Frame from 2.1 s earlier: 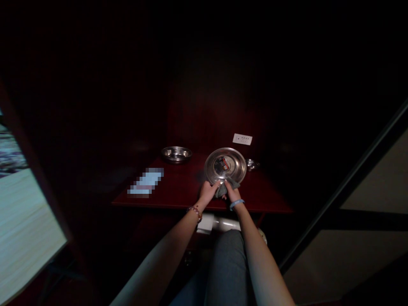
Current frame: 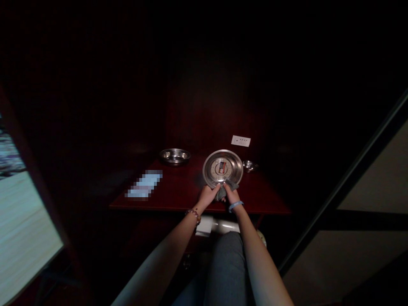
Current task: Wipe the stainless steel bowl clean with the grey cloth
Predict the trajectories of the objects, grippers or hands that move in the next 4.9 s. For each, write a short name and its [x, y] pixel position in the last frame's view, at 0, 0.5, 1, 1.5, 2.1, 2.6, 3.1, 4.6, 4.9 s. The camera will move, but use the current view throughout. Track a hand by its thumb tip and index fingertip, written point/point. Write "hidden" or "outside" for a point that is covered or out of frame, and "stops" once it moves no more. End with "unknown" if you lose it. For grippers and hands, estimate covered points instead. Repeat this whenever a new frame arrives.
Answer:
left hand: [220, 185]/[220, 188] [215, 182]/[212, 191] [218, 183]/[216, 189] [220, 185]/[219, 188] [217, 183]/[216, 190] [213, 179]/[213, 186] [219, 185]/[220, 188] [217, 182]/[215, 191] [213, 180]/[210, 191]

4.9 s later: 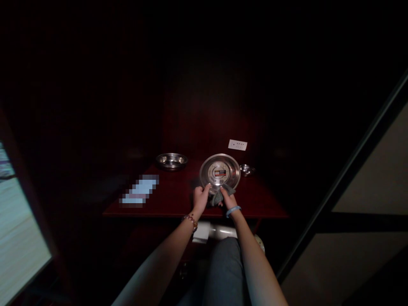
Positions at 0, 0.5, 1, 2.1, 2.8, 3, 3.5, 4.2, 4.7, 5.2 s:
left hand: [211, 184]/[207, 195] [211, 184]/[210, 195] [218, 189]/[216, 196] [213, 185]/[211, 196] [218, 189]/[217, 194] stops

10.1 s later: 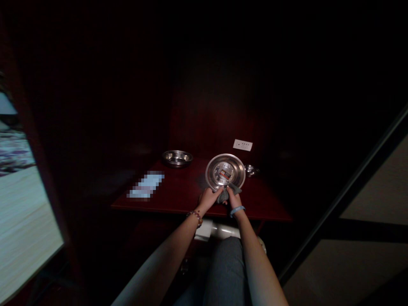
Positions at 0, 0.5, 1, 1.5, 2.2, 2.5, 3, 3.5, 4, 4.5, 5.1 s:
left hand: [223, 188]/[220, 192] [221, 189]/[221, 193] [219, 187]/[219, 190] [215, 183]/[215, 190] [223, 189]/[219, 193] [222, 189]/[220, 191] [219, 187]/[216, 190] [214, 182]/[214, 187] [223, 188]/[220, 193] [221, 188]/[220, 191] [214, 183]/[213, 189]

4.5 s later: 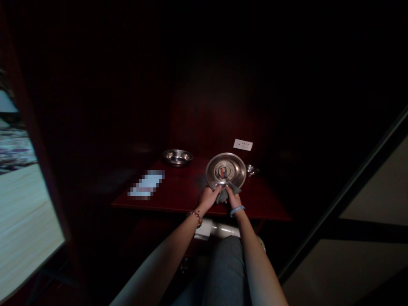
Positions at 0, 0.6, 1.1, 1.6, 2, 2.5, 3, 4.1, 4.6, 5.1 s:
stainless steel bowl with label: [226, 172] [225, 173] [225, 172] [226, 171] [227, 171] [227, 171] [228, 172] [221, 175] [212, 169] [213, 183]
grey cloth: [226, 194] [225, 194] [225, 194] [226, 194] [226, 193] [226, 193] [227, 193] [230, 192] [234, 190] [236, 190]
left hand: [221, 187]/[220, 190] [214, 183]/[213, 189] [214, 181]/[214, 189] [222, 188]/[222, 191] [220, 187]/[219, 193] [216, 183]/[213, 192] [211, 182]/[204, 177] [220, 192]/[226, 193] [212, 178]/[214, 178] [203, 178]/[207, 177]
right hand: [226, 186]/[225, 191] [226, 186]/[224, 191] [226, 186]/[225, 192] [227, 186]/[226, 191] [227, 186]/[225, 191] [226, 186]/[225, 191] [228, 185]/[227, 191] [230, 184]/[227, 189] [238, 184]/[235, 183] [236, 184]/[234, 182]

